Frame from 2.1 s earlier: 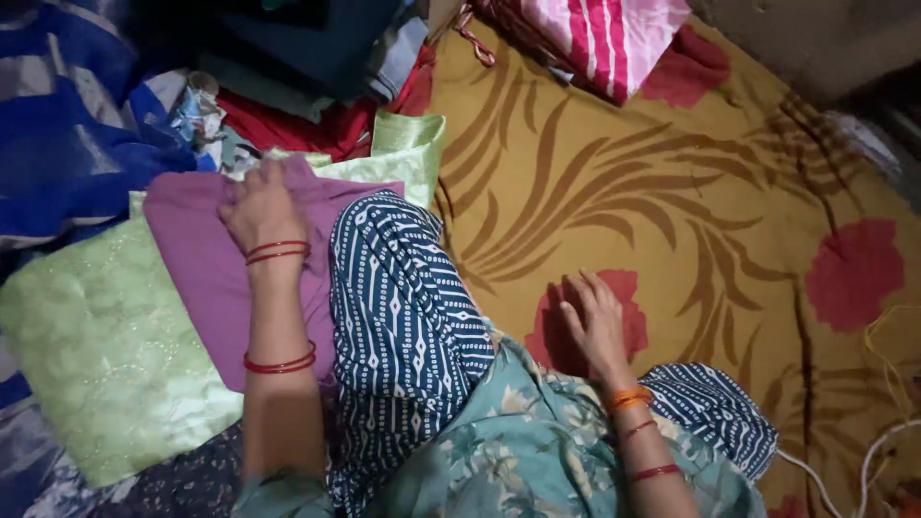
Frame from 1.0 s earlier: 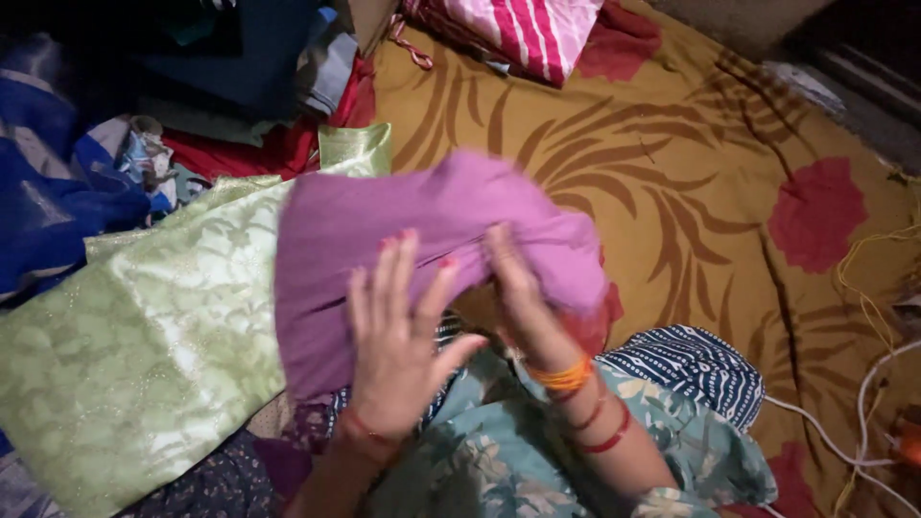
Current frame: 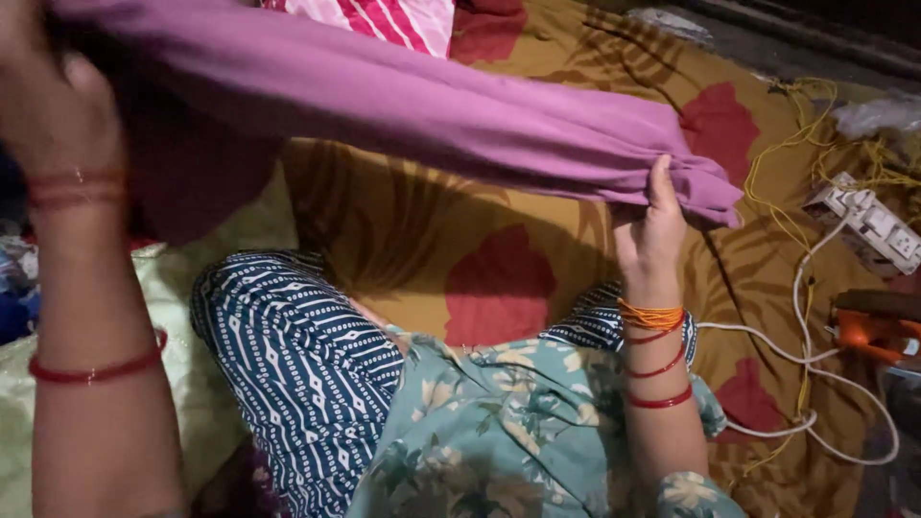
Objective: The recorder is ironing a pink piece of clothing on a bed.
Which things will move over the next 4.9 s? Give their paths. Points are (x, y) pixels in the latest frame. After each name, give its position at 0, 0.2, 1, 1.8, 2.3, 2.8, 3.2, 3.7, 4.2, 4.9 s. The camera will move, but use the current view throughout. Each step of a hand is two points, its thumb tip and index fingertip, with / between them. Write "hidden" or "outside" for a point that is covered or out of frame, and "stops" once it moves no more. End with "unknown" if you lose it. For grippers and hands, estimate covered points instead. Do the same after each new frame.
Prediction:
mauve-pink trousers: (389, 108) (428, 159) (424, 180) (420, 163) (414, 232) (417, 226) (419, 229) (420, 222) (487, 234) (476, 270)
left hand: (92, 73)/(92, 41) (267, 245)/(282, 233) (418, 177)/(423, 159) (368, 162)/(373, 152) (273, 265)/(292, 239) (451, 288)/(452, 259) (394, 251)/(387, 240) (354, 182)/(341, 146) (414, 196)/(406, 147) (419, 248)/(414, 214)
right hand: (667, 157)/(646, 142) (647, 195)/(648, 183) (543, 188)/(547, 169) (536, 217)/(542, 204) (485, 417)/(486, 411) (507, 271)/(495, 254) (512, 280)/(517, 257) (517, 294)/(509, 271) (495, 290)/(497, 283) (438, 199)/(447, 194)

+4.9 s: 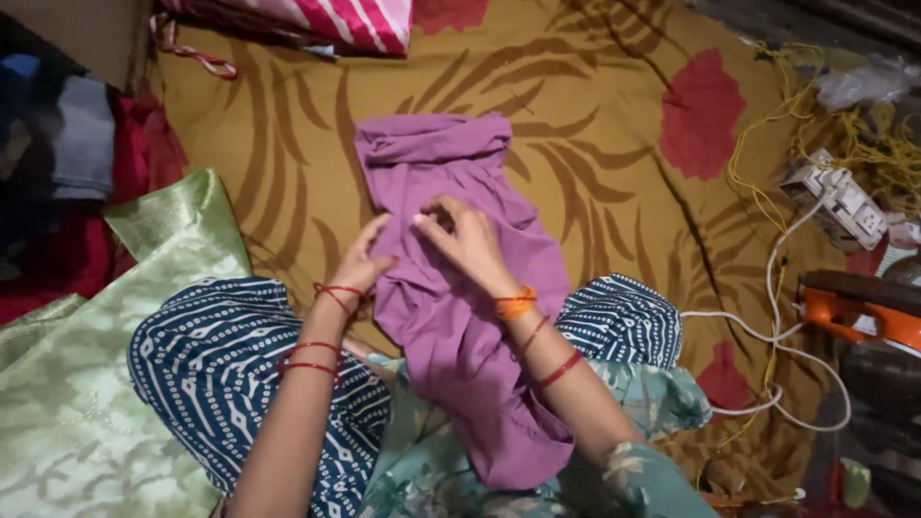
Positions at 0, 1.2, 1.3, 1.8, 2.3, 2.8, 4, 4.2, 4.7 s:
mauve-pink trousers: (460, 288) (461, 260) (461, 260) (461, 262) (467, 237) (452, 181) (462, 188) (460, 192) (450, 203)
left hand: (393, 259)/(382, 217) (364, 248)/(308, 205) (352, 257)/(308, 200) (326, 193)/(311, 180) (326, 127)/(316, 115) (428, 186)/(409, 143) (375, 259)/(387, 253) (391, 291)/(393, 264) (385, 187)/(371, 169)
right hand: (419, 222)/(427, 211) (575, 242)/(601, 212) (579, 243)/(597, 206) (608, 214)/(617, 200) (592, 134)/(593, 142) (505, 167)/(507, 128) (517, 257)/(513, 243) (507, 284)/(508, 267) (554, 206)/(568, 193)

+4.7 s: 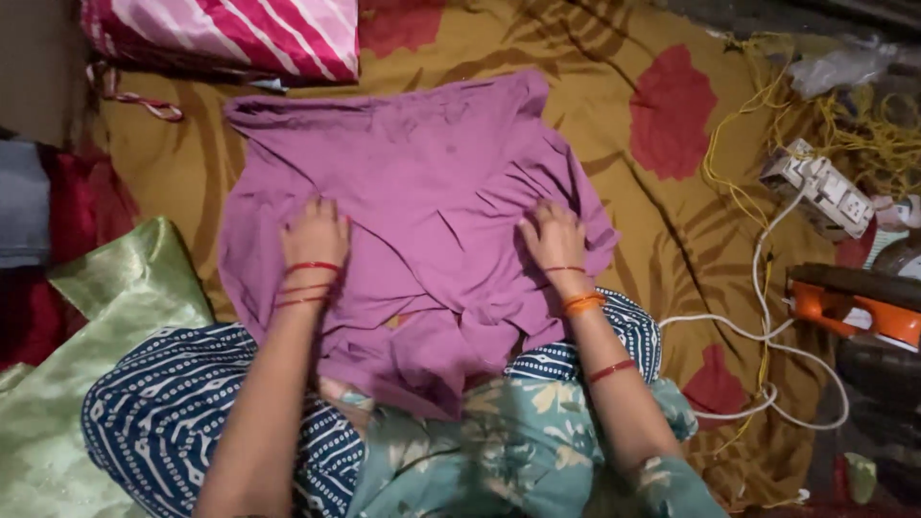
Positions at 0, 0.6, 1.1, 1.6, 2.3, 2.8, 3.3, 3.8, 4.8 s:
mauve-pink trousers: (414, 230) (419, 235) (420, 219) (426, 224) (426, 224) (426, 224) (426, 224) (426, 214) (442, 174)
left hand: (345, 220)/(329, 203) (302, 128)/(308, 110) (287, 94)/(278, 77) (380, 172)/(366, 131) (379, 220)/(345, 184) (352, 233)/(317, 197) (376, 133)/(372, 121) (417, 91)/(406, 88) (477, 126)/(466, 86)
right hand: (519, 227)/(532, 212) (511, 92)/(512, 84) (537, 68)/(545, 59) (420, 173)/(424, 124) (441, 211)/(458, 164) (515, 204)/(540, 166) (511, 159)/(517, 143) (482, 166)/(496, 128) (524, 171)/(560, 146)

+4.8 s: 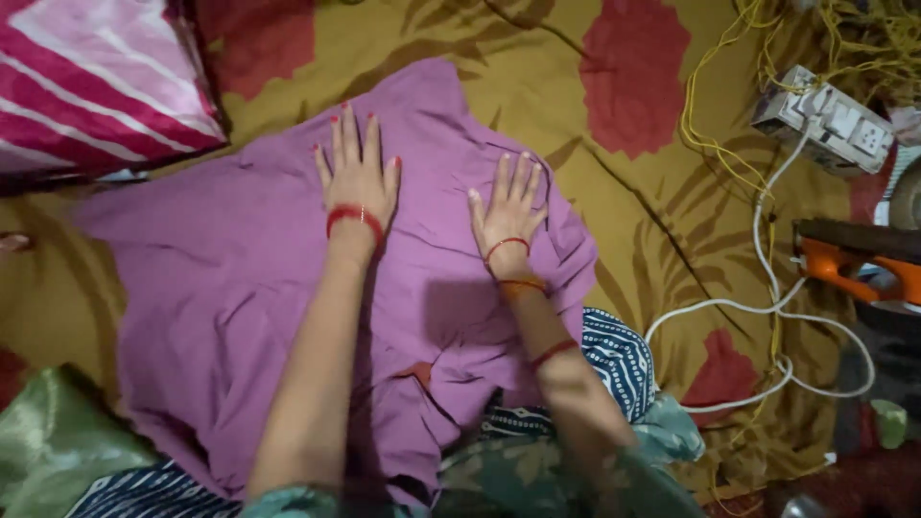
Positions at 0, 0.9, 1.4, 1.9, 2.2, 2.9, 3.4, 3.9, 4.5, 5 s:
orange electric iron: (861, 263) (861, 263) (861, 263) (851, 205) (851, 193) (628, 102) (598, 142) (609, 135) stops
left hand: (397, 163)/(370, 116) (354, 268)/(324, 228) (442, 278)/(422, 224) (434, 283)/(413, 224) (436, 280)/(419, 220) (444, 278)/(425, 221) (578, 146)/(571, 150) (581, 155)/(571, 154) (585, 155)/(573, 159) (587, 154)/(568, 149)
right hand: (471, 195)/(508, 156) (562, 228)/(574, 201) (812, 242)/(856, 265) (814, 212)/(846, 206) (798, 212)/(836, 207) (584, 134)/(599, 132) (568, 203)/(572, 170) (756, 138)/(804, 82) (714, 127)/(749, 84) (711, 125)/(710, 125)

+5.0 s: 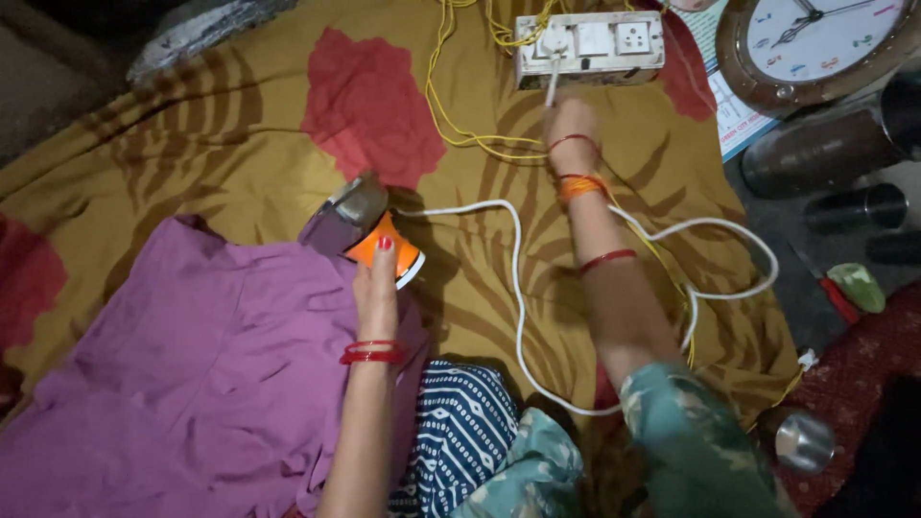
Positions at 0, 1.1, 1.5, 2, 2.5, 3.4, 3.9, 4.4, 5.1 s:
orange electric iron: (366, 232) (377, 247) (405, 219) (426, 224) (419, 223) (419, 229) (318, 379) outside outside
left hand: (382, 242)/(384, 233) (332, 406)/(341, 393) (287, 487)/(286, 473) (247, 425)/(276, 382) (318, 262)/(316, 231) (312, 301)/(302, 270) outside outside outside
right hand: (557, 106)/(559, 106) (423, 293)/(427, 254) (419, 261)/(430, 233) (432, 259)/(441, 228) (425, 258)/(437, 227) (426, 263)/(442, 227) (346, 370)/(345, 359) outside/(190, 507) outside/(102, 485)

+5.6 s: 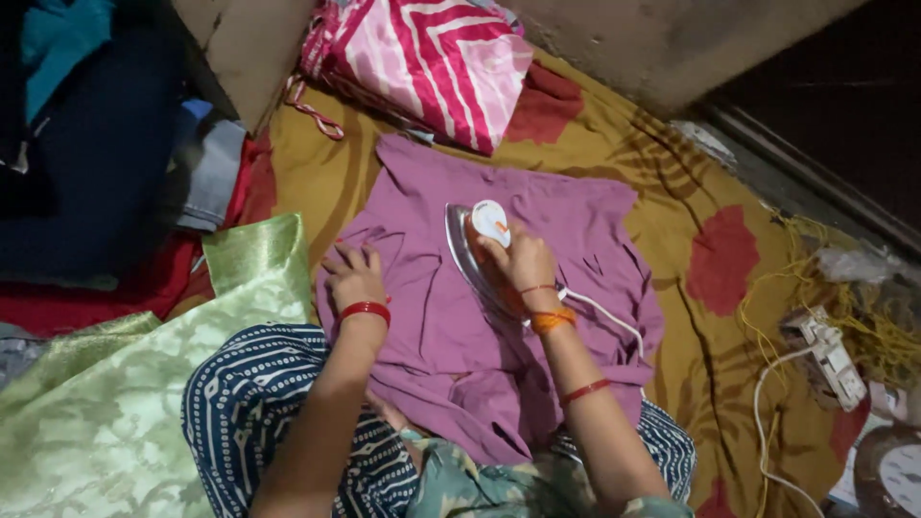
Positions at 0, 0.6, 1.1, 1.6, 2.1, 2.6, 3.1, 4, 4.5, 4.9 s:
orange electric iron: (486, 256) (489, 251) (532, 265) (560, 282) (554, 287) (554, 285) (556, 285) (565, 285) (570, 290) (562, 286)
left hand: (382, 287)/(362, 241) (380, 287)/(365, 253) (455, 293)/(445, 262) (528, 299)/(524, 257) (550, 307)/(535, 258) (535, 308)/(522, 260) (529, 305)/(518, 261) (557, 308)/(547, 273) (567, 316)/(556, 278) (556, 313)/(544, 269)
right hand: (479, 241)/(504, 226) (488, 234)/(499, 215) (550, 282)/(559, 255) (556, 314)/(560, 300) (552, 320)/(552, 308) (549, 315)/(558, 293) stops

